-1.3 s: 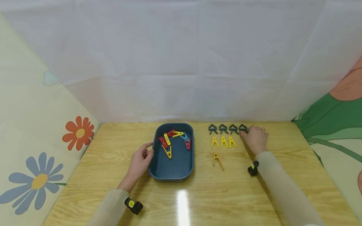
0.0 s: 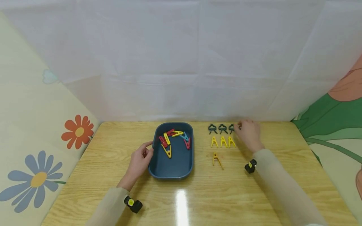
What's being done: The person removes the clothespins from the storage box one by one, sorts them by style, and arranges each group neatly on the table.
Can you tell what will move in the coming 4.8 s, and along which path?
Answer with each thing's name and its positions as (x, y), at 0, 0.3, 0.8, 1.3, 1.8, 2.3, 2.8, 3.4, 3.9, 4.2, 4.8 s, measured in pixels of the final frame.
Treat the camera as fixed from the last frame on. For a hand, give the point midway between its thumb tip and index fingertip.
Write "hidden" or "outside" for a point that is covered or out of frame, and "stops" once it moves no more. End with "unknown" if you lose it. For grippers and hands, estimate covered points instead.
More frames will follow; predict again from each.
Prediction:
large orange-yellow clothespin: (167, 151) (167, 151) (167, 151) (167, 151) (167, 151) (170, 157) (171, 157) (169, 158) (169, 157) (170, 157) (181, 140)
right hand: (224, 125) (210, 123) (185, 127) (165, 141) (161, 149) (163, 154) (161, 153) (162, 156) (162, 157) (162, 156) (174, 141)

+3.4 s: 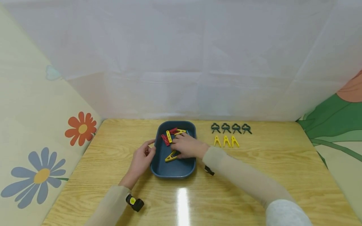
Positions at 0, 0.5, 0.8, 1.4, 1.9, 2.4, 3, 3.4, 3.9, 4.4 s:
large orange-yellow clothespin: (171, 156) (171, 155) (172, 156) (184, 138) (208, 137) (227, 143) (234, 153) (233, 157) stops
right hand: (164, 154) (164, 155) (164, 155) (177, 139) (199, 138) (216, 144) (223, 155) (221, 159) (219, 158) (218, 158)

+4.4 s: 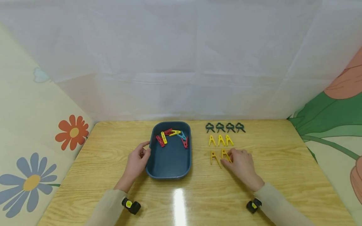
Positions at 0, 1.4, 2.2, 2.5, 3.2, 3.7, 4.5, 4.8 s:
right hand: (213, 157) (207, 138) (172, 130) (163, 132) (161, 132) (162, 134) (161, 138) (159, 138)

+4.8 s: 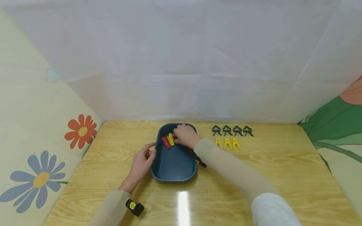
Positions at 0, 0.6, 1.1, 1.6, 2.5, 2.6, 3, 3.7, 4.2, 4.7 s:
red clothespin: (175, 137) (174, 136) (171, 134) (175, 130) (205, 130) (207, 131) (222, 134) (239, 139) (243, 144) (245, 145)
right hand: (165, 139) (164, 138) (164, 137) (169, 134) (195, 132) (197, 133) (212, 136) (228, 141) (232, 146) (233, 147)

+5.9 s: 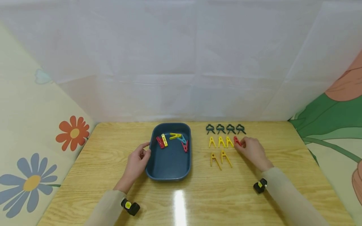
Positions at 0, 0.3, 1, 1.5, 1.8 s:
right hand: (226, 144) (226, 144) (216, 135) (199, 132) (190, 130)

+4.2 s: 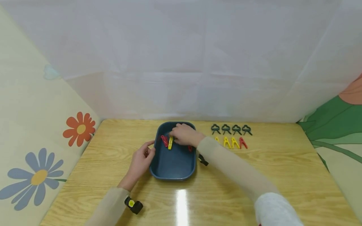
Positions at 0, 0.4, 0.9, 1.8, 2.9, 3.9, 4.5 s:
small yellow clothespin: (170, 143) (174, 146) (175, 146) (178, 142) (230, 134) (251, 141) (250, 142)
right hand: (161, 139) (165, 142) (166, 144) (171, 140) (221, 135) (240, 144) (239, 144)

